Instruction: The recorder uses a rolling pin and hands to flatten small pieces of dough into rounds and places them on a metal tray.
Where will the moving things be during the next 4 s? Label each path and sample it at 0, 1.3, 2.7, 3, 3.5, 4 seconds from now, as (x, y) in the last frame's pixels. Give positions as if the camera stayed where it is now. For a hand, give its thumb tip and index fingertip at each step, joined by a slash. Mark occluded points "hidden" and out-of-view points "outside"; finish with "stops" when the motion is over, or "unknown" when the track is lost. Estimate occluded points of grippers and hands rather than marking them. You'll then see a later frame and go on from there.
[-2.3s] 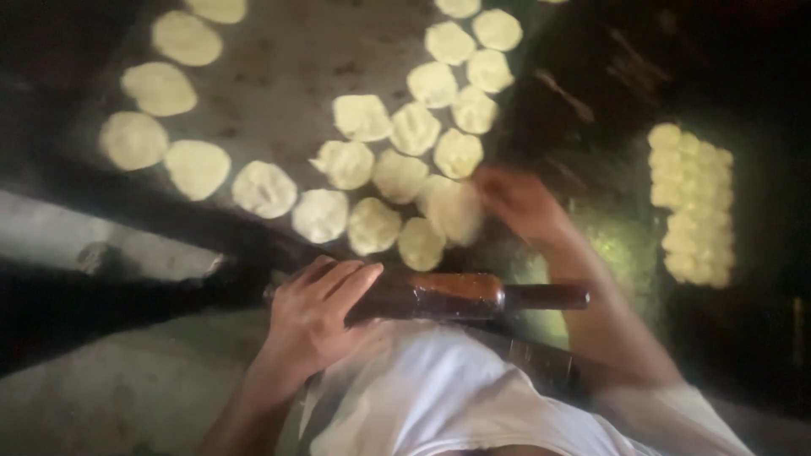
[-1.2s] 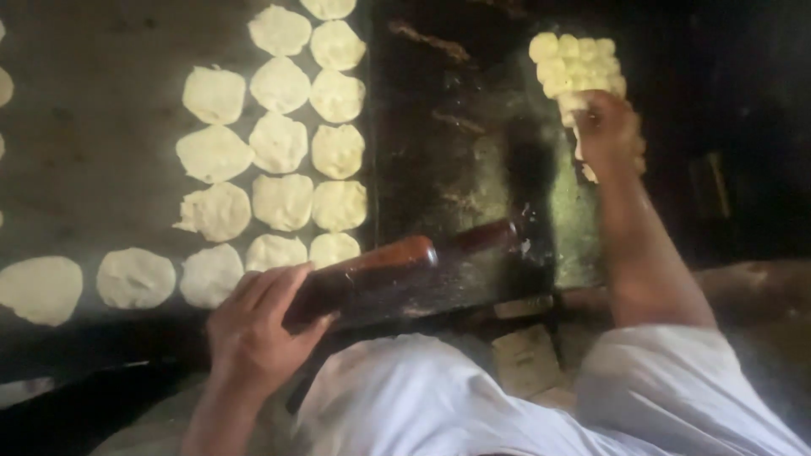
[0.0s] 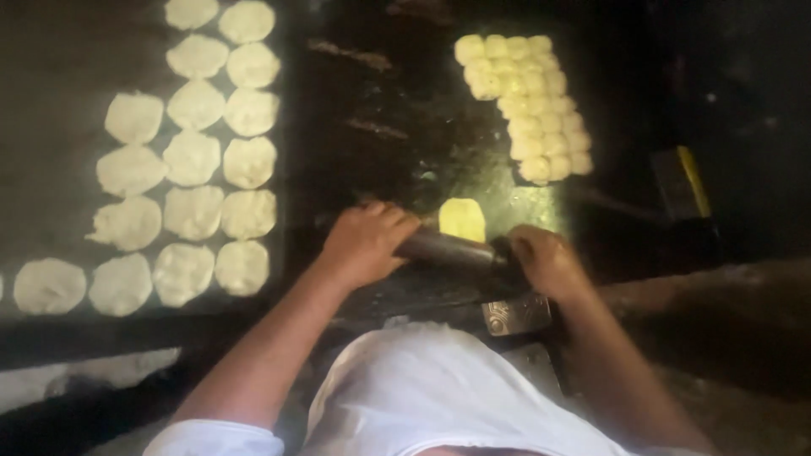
dark wooden rolling pin: (433, 246) (154, 327) (443, 188) (423, 257) (277, 320) (159, 351)
pale dough piece: hidden hidden (458, 228) (458, 228) (439, 245) outside
left hand: (408, 261)/(416, 213) (123, 373)/(83, 326) (422, 190)/(406, 165) (390, 274)/(408, 233) (245, 356)/(217, 302) (136, 394)/(101, 356)
right hand: (515, 230)/(512, 223) (327, 77)/(313, 63) (537, 175)/(538, 173) (494, 243)/(486, 235) (445, 237)/(445, 223) (115, 32)/(101, 9)

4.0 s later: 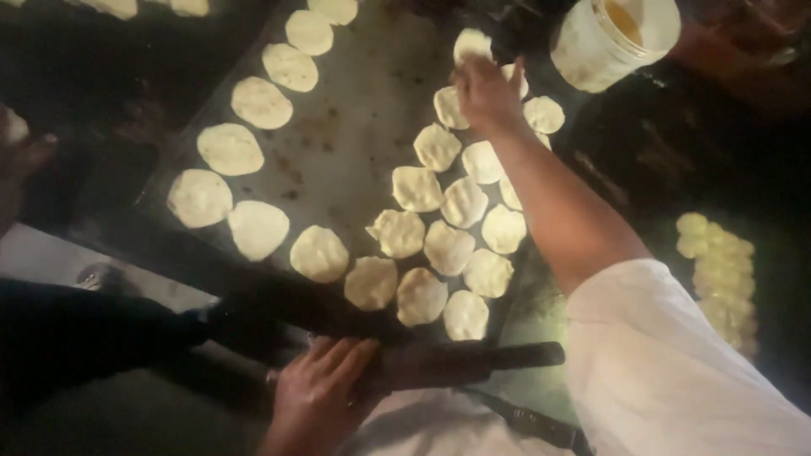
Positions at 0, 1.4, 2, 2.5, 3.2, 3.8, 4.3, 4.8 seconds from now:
dark wooden rolling pin: (421, 366) (636, 359) (582, 348) (634, 348) (612, 397) (544, 407) (445, 395) (394, 369)
pale dough piece: hidden (645, 376) (736, 372) (647, 399) (657, 389) (624, 390) (415, 206) (358, 202)
left hand: (380, 393)/(371, 344) (598, 375)/(607, 331) (552, 378)/(539, 330) (596, 368)/(598, 324) (595, 401)/(616, 361) (503, 429)/(517, 374) (392, 427)/(382, 370) (357, 405)/(332, 352)
right hand: (459, 74)/(462, 55) (634, 389)/(649, 365) (725, 376)/(745, 354) (597, 434)/(619, 377) (675, 423)/(674, 413) (635, 398)/(634, 387) (436, 212)/(429, 200) (364, 206)/(368, 172)

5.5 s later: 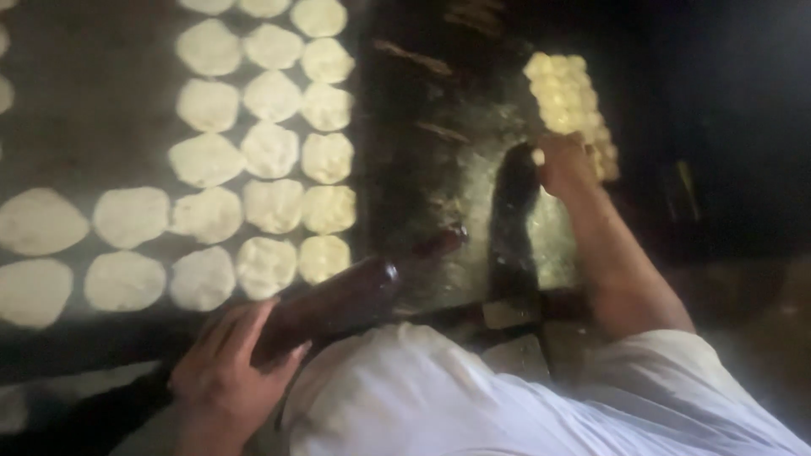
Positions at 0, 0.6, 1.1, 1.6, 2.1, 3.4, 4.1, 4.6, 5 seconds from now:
dark wooden rolling pin: (327, 308) (469, 225) (516, 209) (496, 281) (375, 350) (404, 283) (486, 256) (502, 269) (455, 318)
pale dough piece: (540, 156) (531, 243) (534, 240) (529, 241) (444, 260) (112, 160) stops
pale dough piece: hidden hidden hidden hidden hidden (601, 187) (620, 259) (620, 259) (506, 255)
left hand: (293, 347)/(268, 300) (442, 261)/(430, 218) (510, 207)/(486, 182) (465, 293)/(487, 253) (347, 388)/(307, 344) (357, 316)/(346, 269) (456, 275)/(444, 232) (477, 288)/(479, 240) (414, 351)/(421, 297)
right hand: (539, 173)/(533, 143) (511, 287)/(525, 242) (598, 200)/(596, 197) (545, 228)/(545, 213) (455, 239)/(449, 233) (587, 188)/(590, 178) (549, 274)/(547, 266) (566, 242)/(559, 232) (513, 244)/(510, 243)

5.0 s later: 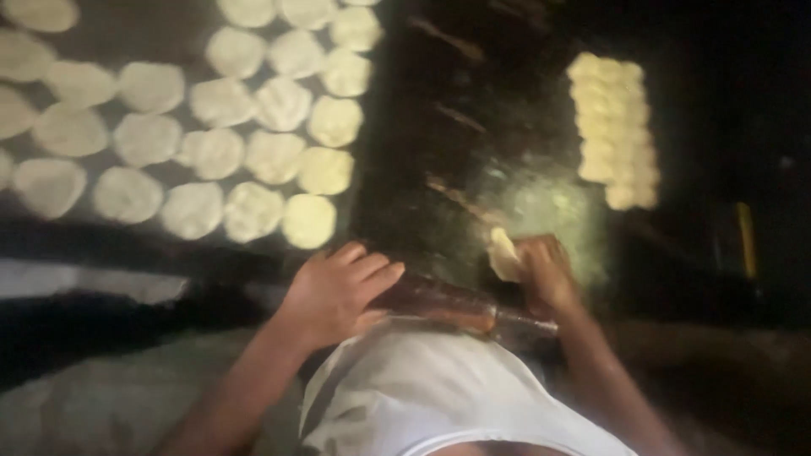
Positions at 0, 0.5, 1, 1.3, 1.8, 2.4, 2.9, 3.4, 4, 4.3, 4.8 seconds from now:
dark wooden rolling pin: (428, 301) (228, 282) (162, 281) (186, 262) (329, 245) (453, 220) (515, 200) (456, 281) (239, 276) (202, 277) (268, 263)
pale dough piece: (504, 255) (182, 116) (163, 43) (177, 41) stops
pale dough piece: hidden hidden hidden hidden (596, 168) (523, 241) (525, 244) (512, 238) (278, 108) outside outside
left hand: (379, 324)/(398, 271) (200, 320)/(159, 268) (148, 317)/(109, 283) (157, 302)/(115, 257) (288, 274)/(272, 223) (416, 249)/(404, 204) (502, 197)/(487, 170) (404, 286)/(436, 245) (215, 312)/(183, 258) (175, 319)/(149, 262) (217, 298)/(207, 240)
right hand: (526, 253)/(523, 251) (264, 107)/(258, 84) (185, 15)/outside (266, 48)/(260, 43) (594, 180)/(592, 168) (496, 288)/(515, 241) (606, 214)/(603, 212) (528, 228)/(530, 216) (287, 92)/(291, 78) (210, 21)/(175, 0) (523, 153)/(514, 142)

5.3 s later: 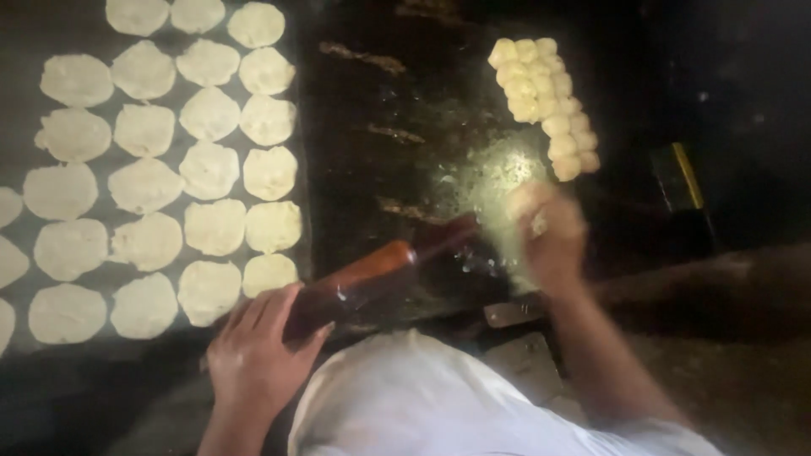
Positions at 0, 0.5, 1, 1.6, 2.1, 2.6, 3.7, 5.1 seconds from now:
dark wooden rolling pin: (352, 281) (437, 240) (462, 258) (353, 342) (189, 386) (204, 347) (418, 212) (224, 378)
pale dough piece: (525, 203) (506, 245) (506, 245) (468, 265) (19, 21) (68, 30) stops
pale dough piece: hidden hidden hidden hidden hidden hidden (467, 239) (300, 226)
left hand: (322, 326)/(299, 286) (414, 273)/(398, 231) (441, 281)/(430, 235) (324, 383)/(307, 326) (171, 428)/(127, 392) (170, 405)/(130, 358) (394, 253)/(368, 214) (205, 420)/(153, 382)
right hand: (518, 214)/(518, 201) (505, 273)/(498, 266) (547, 226)/(544, 223) (484, 254)/(485, 248) (51, 39)/(37, 30) (274, 114)/(266, 108) (465, 296)/(462, 246) (294, 218)/(301, 199)

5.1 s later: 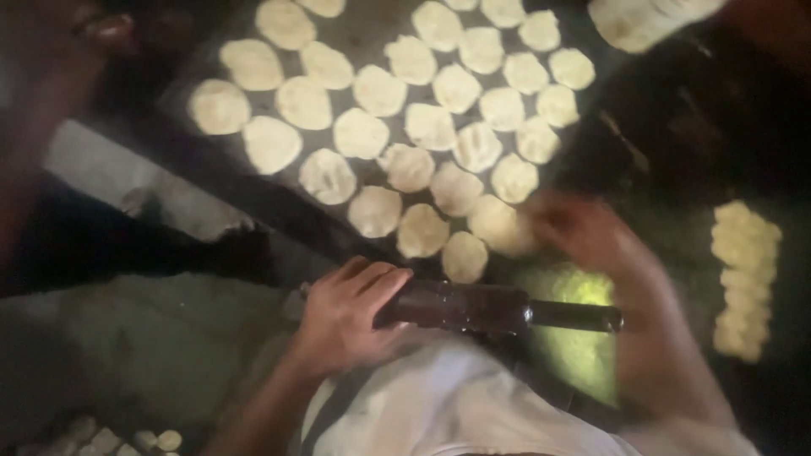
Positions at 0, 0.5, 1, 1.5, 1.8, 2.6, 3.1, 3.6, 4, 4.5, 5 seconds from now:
dark wooden rolling pin: (450, 308) (385, 293) (460, 282) (563, 290) (610, 297) (589, 348) (459, 305) (349, 289) (388, 268) (500, 313) (594, 287)
pale dough piece: (502, 228) (356, 35) stops
pale dough piece: hidden hidden (713, 242) (626, 340) (622, 345) (610, 335) (575, 277) outside outside stops
pale dough piece: hidden hidden hidden (739, 236) (739, 236) (739, 236) hidden hidden hidden (734, 259) (648, 341)
left hand: (405, 326)/(405, 273) (350, 331)/(334, 277) (417, 295)/(423, 248) (528, 310)/(531, 268) (578, 312)/(590, 273) (558, 348)/(594, 322) (423, 326)/(420, 272) (316, 320)/(300, 273) (352, 292)/(342, 244) (461, 331)/(471, 282) (568, 300)/(572, 260)
right hand: (527, 224)/(527, 211) (400, 70)/(394, 54) (710, 251)/(722, 234) (625, 354)/(656, 325) (605, 392)/(616, 359) (640, 338)/(641, 325) (601, 276)/(601, 262) outside (564, 134)/(564, 129) (731, 268)/(749, 259) (613, 367)/(659, 337)

